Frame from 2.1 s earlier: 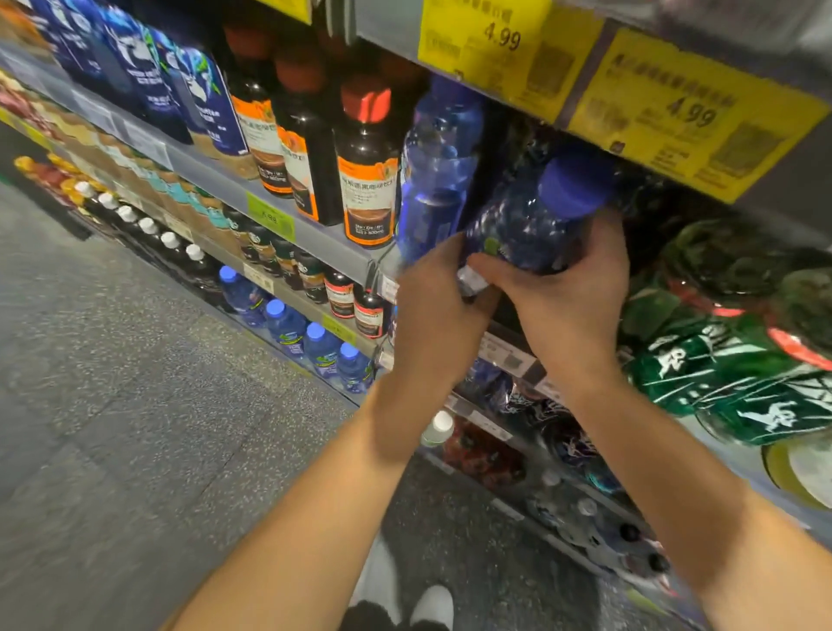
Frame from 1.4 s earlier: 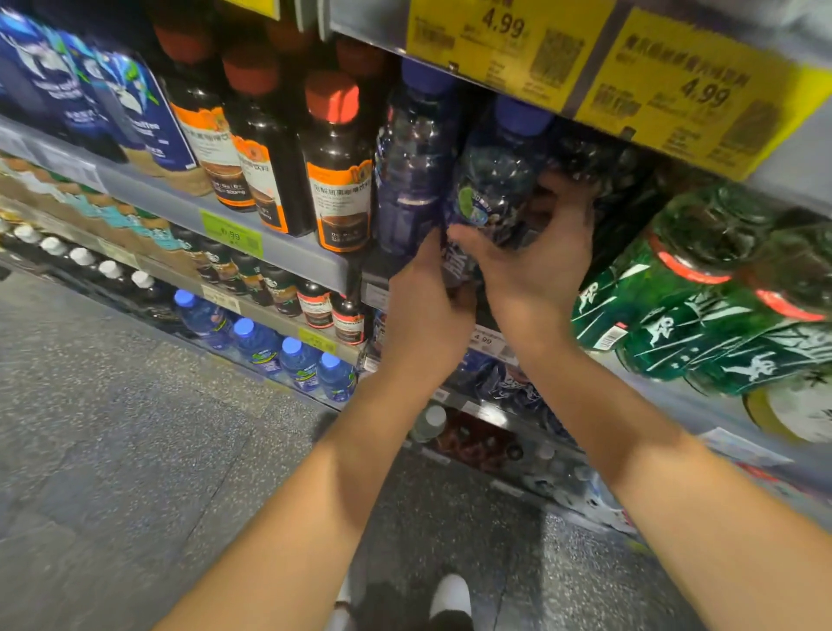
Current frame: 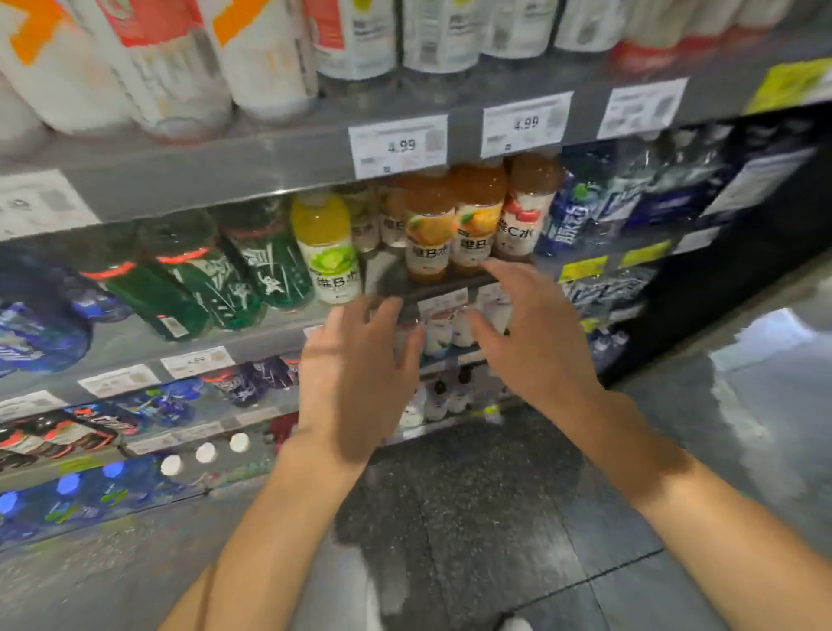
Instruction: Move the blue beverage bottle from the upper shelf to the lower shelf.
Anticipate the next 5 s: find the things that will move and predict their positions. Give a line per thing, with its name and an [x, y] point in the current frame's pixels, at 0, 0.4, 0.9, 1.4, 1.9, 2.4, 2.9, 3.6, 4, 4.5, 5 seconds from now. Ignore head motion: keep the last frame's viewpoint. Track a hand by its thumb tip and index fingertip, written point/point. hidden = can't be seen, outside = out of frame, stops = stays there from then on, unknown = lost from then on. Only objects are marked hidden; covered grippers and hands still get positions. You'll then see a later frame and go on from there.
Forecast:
blue Mizone bottle with lime label: [572, 202] [572, 202] [572, 202] [574, 200] [604, 208] [640, 215] [562, 256] [116, 384] outside [25, 345] [36, 302]
left hand: [416, 326]/[393, 300] [562, 288]/[537, 269] [594, 259]/[575, 235] [587, 232]/[568, 224] [586, 242]/[573, 209] [636, 253]/[620, 191] [611, 312]/[567, 262] [141, 485]/[114, 414] [36, 474]/outside [55, 384]/outside [22, 356]/[12, 315]
right hand: [469, 310]/[480, 259] [604, 276]/[611, 225] [598, 221]/[620, 170] [566, 196]/[600, 144] [599, 227]/[637, 177] [652, 229]/[699, 154] [581, 287]/[599, 189] [88, 507]/[55, 361] outside outside [8, 359]/[14, 274]

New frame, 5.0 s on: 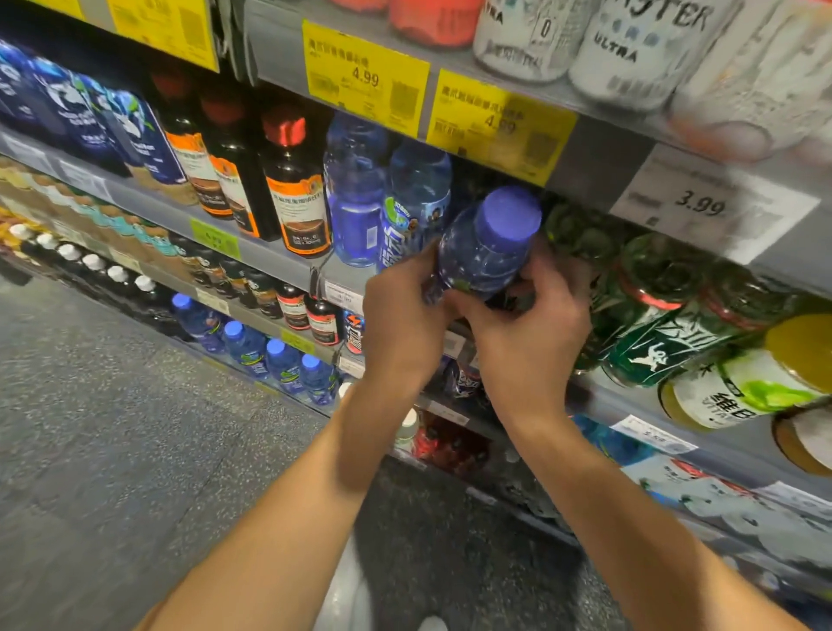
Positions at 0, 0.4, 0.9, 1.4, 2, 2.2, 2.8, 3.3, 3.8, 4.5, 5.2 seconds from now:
yellow-green vitamin water bottle: [744, 377] [744, 377] [744, 377] [744, 377] [744, 377] [744, 377] [744, 377] [767, 367] [793, 369] [806, 378] [812, 390]
left hand: [452, 296]/[463, 252] [455, 281]/[457, 271] [454, 284]/[448, 272] [545, 368]/[522, 367] outside/[829, 527] outside outside outside/[761, 392] outside/[819, 418] [783, 460]/[797, 419] outside
right hand: [448, 295]/[513, 226] [458, 278]/[506, 220] [466, 282]/[516, 232] [600, 389]/[607, 357] outside outside outside outside [811, 431]/[830, 381] [831, 444]/outside outside

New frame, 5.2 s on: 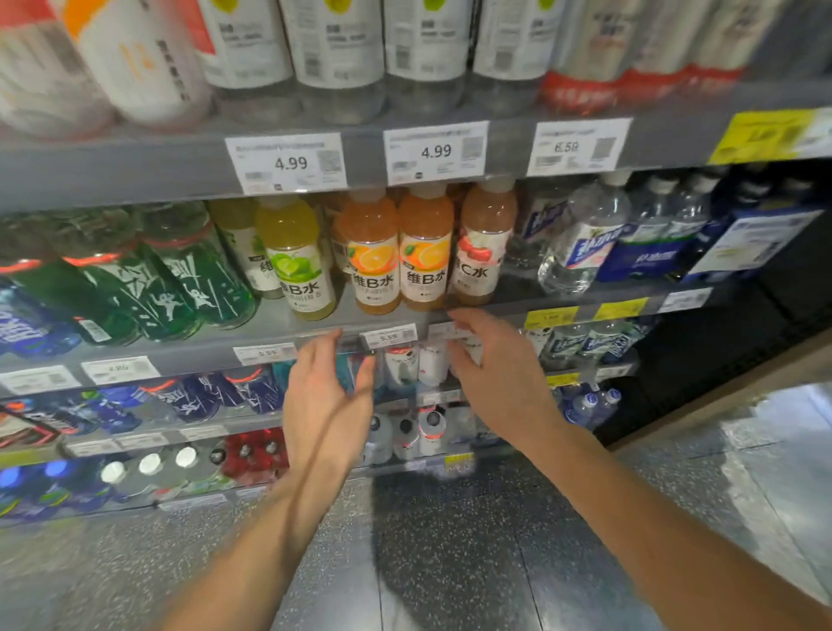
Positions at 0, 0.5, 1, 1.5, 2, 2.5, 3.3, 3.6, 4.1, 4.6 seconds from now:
left hand: [370, 357]/[341, 328] [486, 399]/[439, 328] [499, 418]/[437, 336] [431, 425]/[332, 334] [110, 396]/outside [176, 424]/[99, 266] unknown
right hand: [447, 340]/[449, 311] [558, 377]/[556, 334] [560, 380]/[554, 334] [493, 403]/[489, 331] [377, 332]/[400, 241] [486, 323]/[489, 227] outside outside outside [138, 489]/[159, 441]

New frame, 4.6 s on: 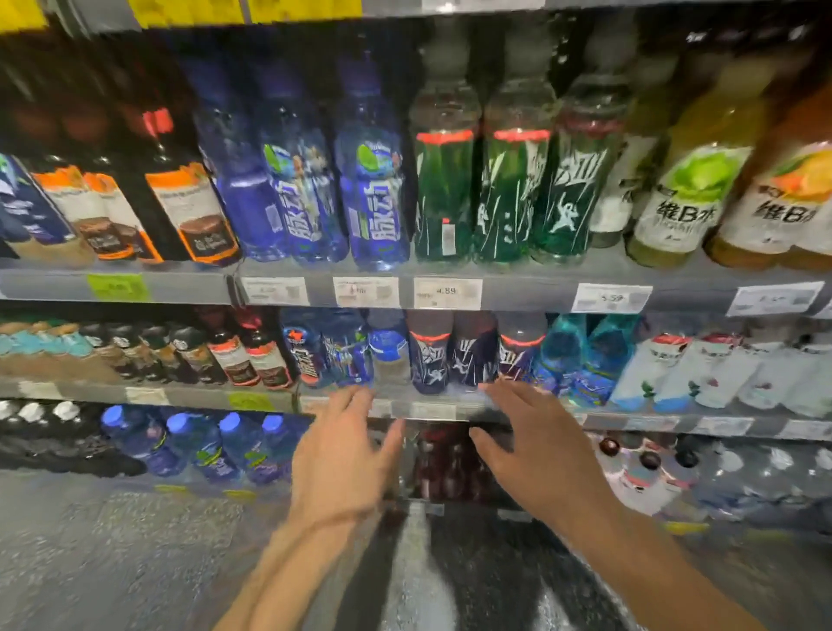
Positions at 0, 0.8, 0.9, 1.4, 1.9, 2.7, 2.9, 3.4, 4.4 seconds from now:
clear Pocari Sweat bottle with white cap: [387, 351] [387, 351] [392, 356] [384, 396] [485, 501] outside outside outside outside
left hand: [400, 417]/[376, 389] [413, 346]/[375, 324] [412, 350]/[380, 328] [408, 387]/[368, 349] [528, 511]/[493, 445] outside outside outside outside
right hand: [469, 426]/[478, 379] [446, 452]/[447, 406] [451, 457]/[452, 412] [440, 463]/[445, 418] [474, 519]/[491, 462] outside outside outside outside

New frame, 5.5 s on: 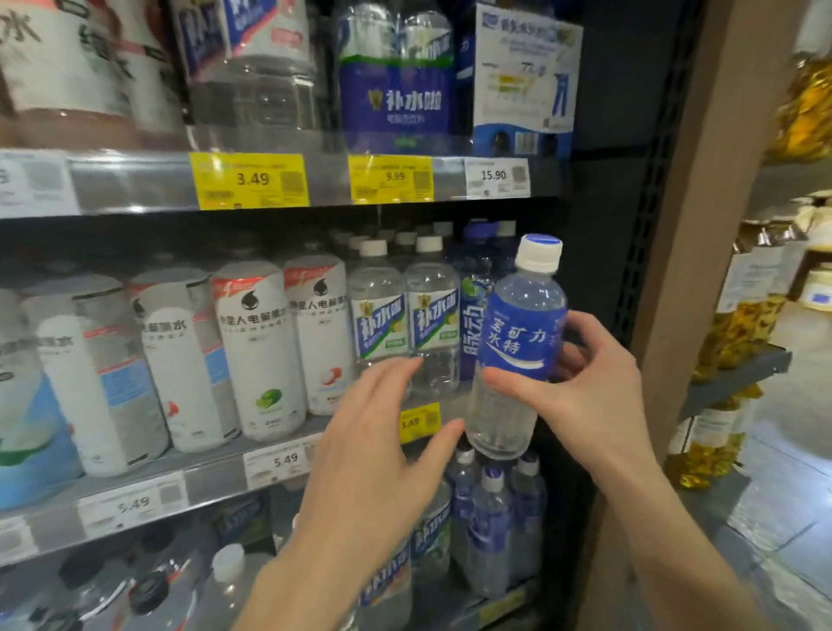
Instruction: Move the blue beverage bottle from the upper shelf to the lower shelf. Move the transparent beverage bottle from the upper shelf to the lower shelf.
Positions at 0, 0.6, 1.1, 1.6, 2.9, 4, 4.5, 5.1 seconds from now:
clear Pocari Sweat bottle with white cap: [517, 346] [576, 333] [579, 336] [576, 330] [488, 300] [457, 307] [457, 307] hidden
blue Mizone bottle with picture label: [476, 299] [476, 299] [503, 309] [465, 365] [352, 410] [228, 511] outside hidden
left hand: [470, 419]/[431, 343] [517, 271]/[474, 229] [535, 320]/[510, 270] [521, 353]/[468, 247] [402, 401]/[355, 314] [270, 481]/[205, 375] unknown
right hand: [482, 386]/[528, 321] [537, 371]/[579, 309] [541, 365]/[583, 308] [538, 360]/[584, 304] [468, 317]/[508, 276] [242, 534]/[224, 422] outside unknown

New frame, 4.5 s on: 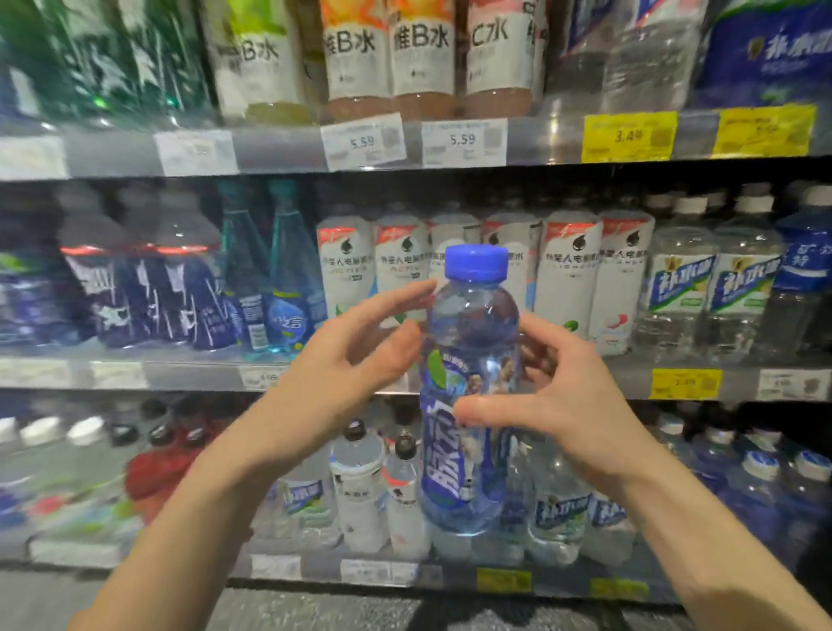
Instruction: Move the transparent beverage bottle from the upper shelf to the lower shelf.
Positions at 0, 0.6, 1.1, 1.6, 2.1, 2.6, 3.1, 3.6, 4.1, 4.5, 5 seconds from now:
blue Mizone bottle with picture label: [468, 390] [83, 296] outside [13, 278] [54, 275] [72, 282] [67, 277] stops
left hand: [440, 324]/[444, 288] [99, 372]/[64, 279] [4, 327]/outside [43, 309]/outside [60, 308]/[20, 262] [69, 303]/[25, 272] [71, 298]/[34, 281] [81, 304]/[73, 298] [213, 338]/[212, 332] [278, 368]/[272, 356] [305, 392]/[291, 374]
right hand: [452, 432]/[465, 336] [45, 326]/[85, 249] outside outside [25, 282]/[15, 226] [57, 299]/[48, 239] [58, 314]/[52, 258] [80, 322]/[88, 279] [216, 341]/[240, 312] [294, 348]/[304, 323] [327, 401]/[343, 355]

